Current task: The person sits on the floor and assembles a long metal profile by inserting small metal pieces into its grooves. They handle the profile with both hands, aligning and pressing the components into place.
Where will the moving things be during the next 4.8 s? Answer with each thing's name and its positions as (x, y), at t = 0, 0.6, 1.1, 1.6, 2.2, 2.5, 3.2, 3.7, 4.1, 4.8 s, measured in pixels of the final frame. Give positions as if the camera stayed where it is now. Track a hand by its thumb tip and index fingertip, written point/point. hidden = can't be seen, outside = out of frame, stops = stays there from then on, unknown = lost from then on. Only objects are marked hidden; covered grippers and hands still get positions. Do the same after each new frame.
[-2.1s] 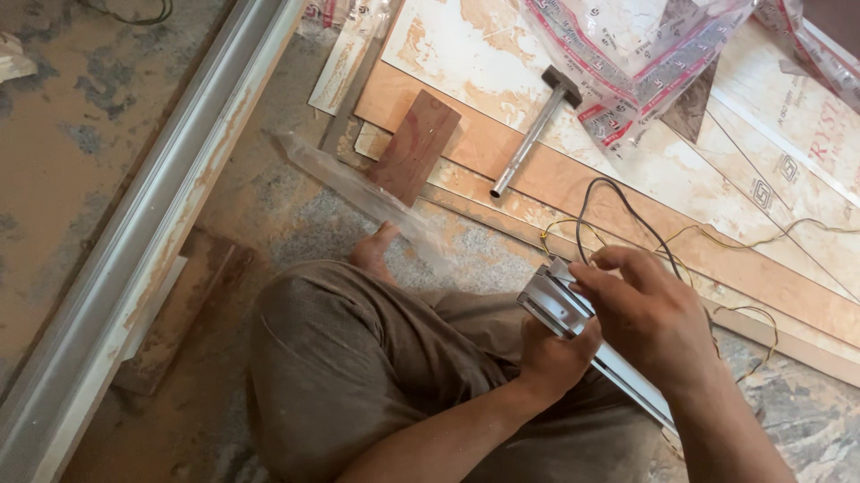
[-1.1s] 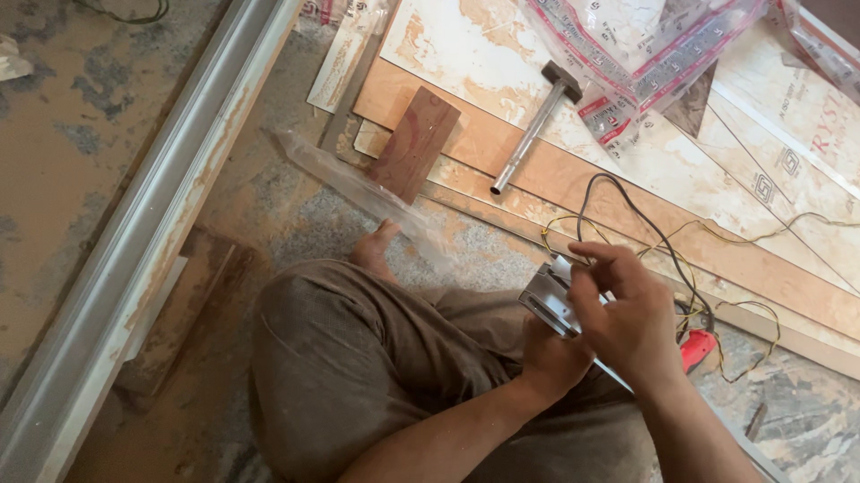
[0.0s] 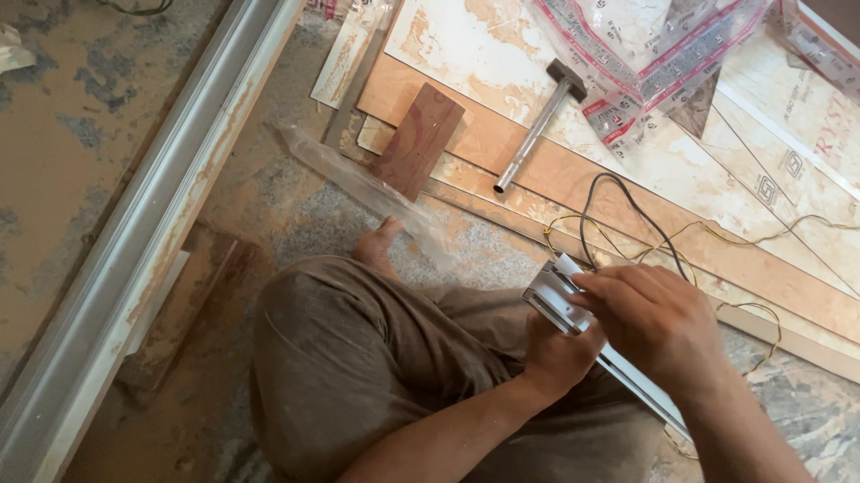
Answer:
left hand: (600, 314)/(591, 312) (605, 318)/(594, 313) (609, 321)/(598, 314) (602, 320)/(593, 319) (613, 320)/(600, 309) (606, 322)/(597, 315) (618, 320)/(603, 309) (607, 323)/(599, 315) stops
right hand: (580, 299)/(581, 280) (590, 294)/(595, 274) (604, 318)/(585, 280) (601, 301)/(575, 270) (583, 280)/(593, 301) (592, 300)/(596, 273) (584, 285)/(589, 285) (622, 315)/(591, 282) (572, 281)/(583, 289) (602, 298)/(592, 281)

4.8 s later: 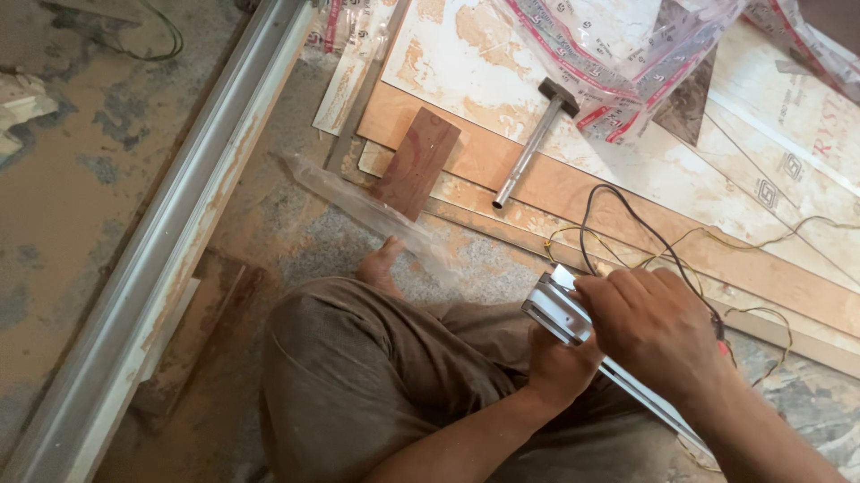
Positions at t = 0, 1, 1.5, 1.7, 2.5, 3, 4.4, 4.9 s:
long aluminium track profile: (623, 378) (622, 383) (635, 381) (626, 386) (640, 379) (614, 383) (635, 381) (641, 390)
right hand: (595, 306)/(584, 290) (580, 308)/(586, 290) (594, 309)/(572, 288) (561, 298)/(576, 300) (610, 301)/(579, 270) (568, 297)/(585, 307) (616, 318)/(573, 287) (589, 314)/(580, 284)

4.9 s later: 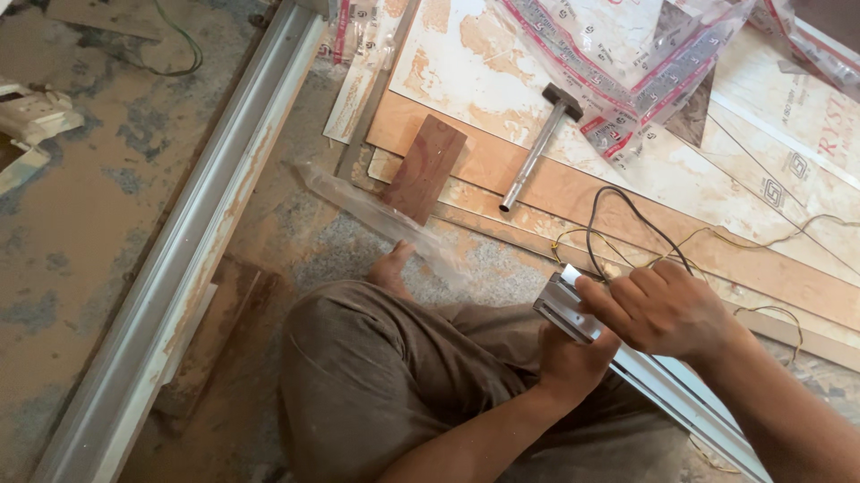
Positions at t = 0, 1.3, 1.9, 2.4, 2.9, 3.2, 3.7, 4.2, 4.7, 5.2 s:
long aluminium track profile: (650, 380) (629, 392) (640, 398) (702, 405) (685, 409) (702, 395) (672, 380) (665, 378) stops
small thin metal bit: hidden hidden hidden hidden hidden (619, 323) (708, 393) (700, 376) (696, 373) (693, 373)
left hand: (617, 325)/(605, 321) (606, 326)/(587, 317) (598, 324)/(586, 318) (584, 329)/(546, 300) (555, 326)/(548, 303) (561, 317)/(564, 310) (550, 322)/(542, 316) (555, 341)/(552, 327) stops
right hand: (595, 305)/(584, 276) (561, 292)/(592, 304) (560, 302)/(583, 299) (556, 292)/(582, 304) (558, 291)/(569, 287) (590, 308)/(604, 298) (716, 402)/(714, 396) (709, 381)/(712, 379) (705, 378)/(709, 377) (702, 380)/(706, 377)

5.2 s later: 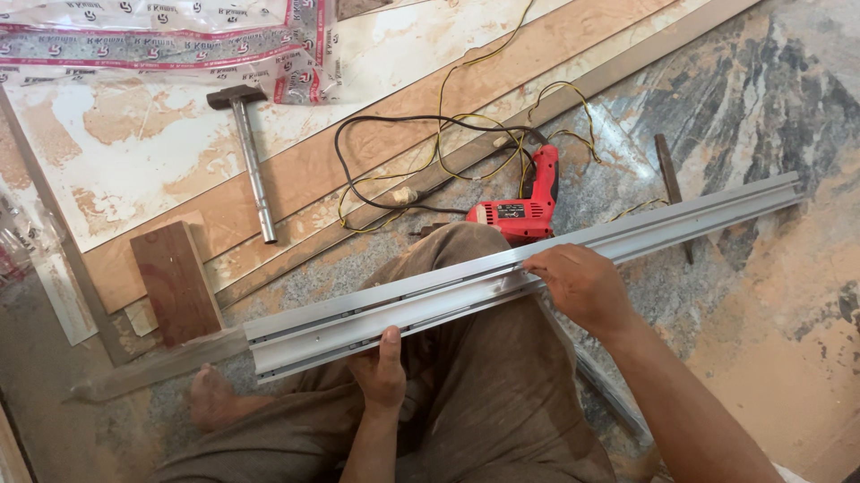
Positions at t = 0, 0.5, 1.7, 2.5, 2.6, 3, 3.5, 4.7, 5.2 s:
long aluminium track profile: (516, 275) (513, 276) (534, 263) (527, 264) (529, 263) (530, 261) (534, 264) (523, 269) (525, 271)
left hand: (391, 331)/(387, 317) (390, 331)/(388, 319) (506, 263)/(508, 262) (511, 266)/(508, 266) stops

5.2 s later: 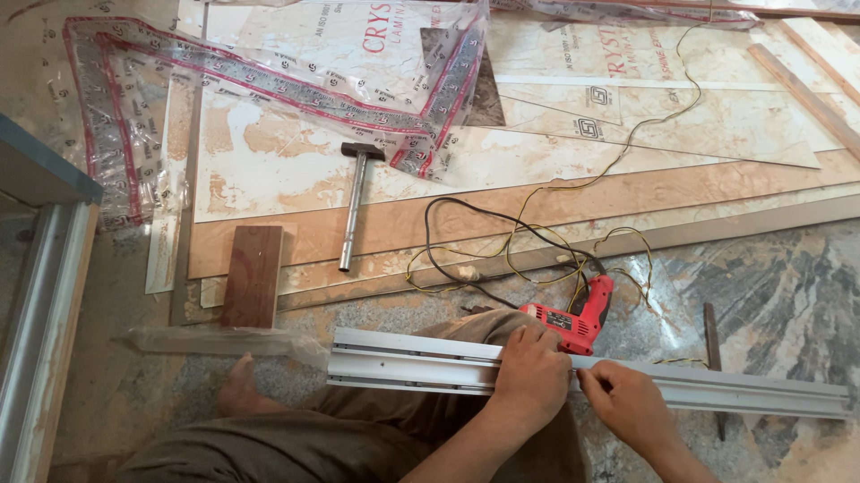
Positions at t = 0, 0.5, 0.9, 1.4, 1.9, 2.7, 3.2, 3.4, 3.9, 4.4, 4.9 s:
right hand: (581, 375)/(589, 381) (584, 387)/(589, 377) (596, 384)/(588, 358) (600, 386)/(587, 363) (582, 376)/(594, 390) (592, 397)/(592, 373) (593, 367)/(598, 377) (600, 385)/(588, 358) (596, 380)/(604, 379) (589, 380)/(607, 388) (593, 373)/(603, 386)

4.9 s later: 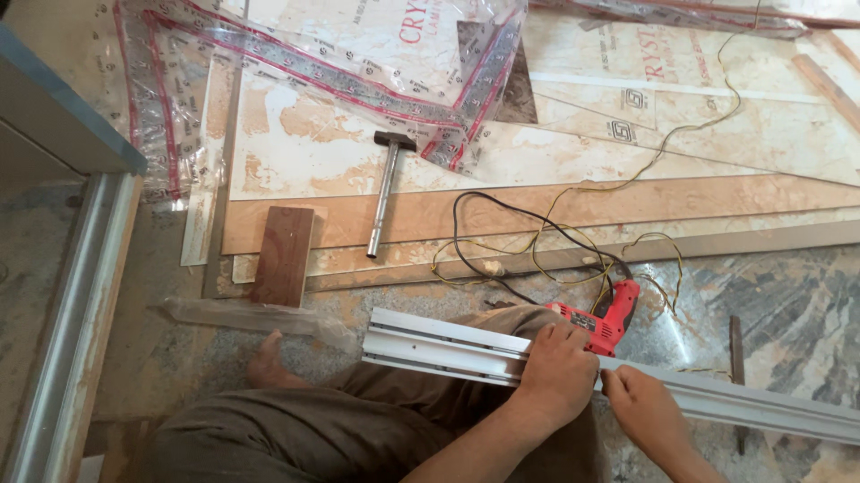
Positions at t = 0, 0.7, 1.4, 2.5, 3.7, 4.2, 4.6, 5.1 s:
long aluminium track profile: (605, 377) (601, 375) (600, 376) (592, 362) (597, 357) (598, 355) (590, 352) (577, 340)
left hand: (594, 371)/(588, 370) (593, 374)/(586, 372) (589, 371)/(584, 371) (583, 358)/(577, 355) (573, 358)/(565, 352) (496, 360)/(468, 326) (436, 362)/(396, 326) (346, 359)/(341, 344)
right hand: (607, 374)/(616, 388) (612, 387)/(609, 372) (597, 376)/(610, 384) (594, 347)/(592, 356) (642, 336)/(624, 342) (664, 372)/(646, 377) (676, 370)/(663, 369) (506, 420)/(494, 415)

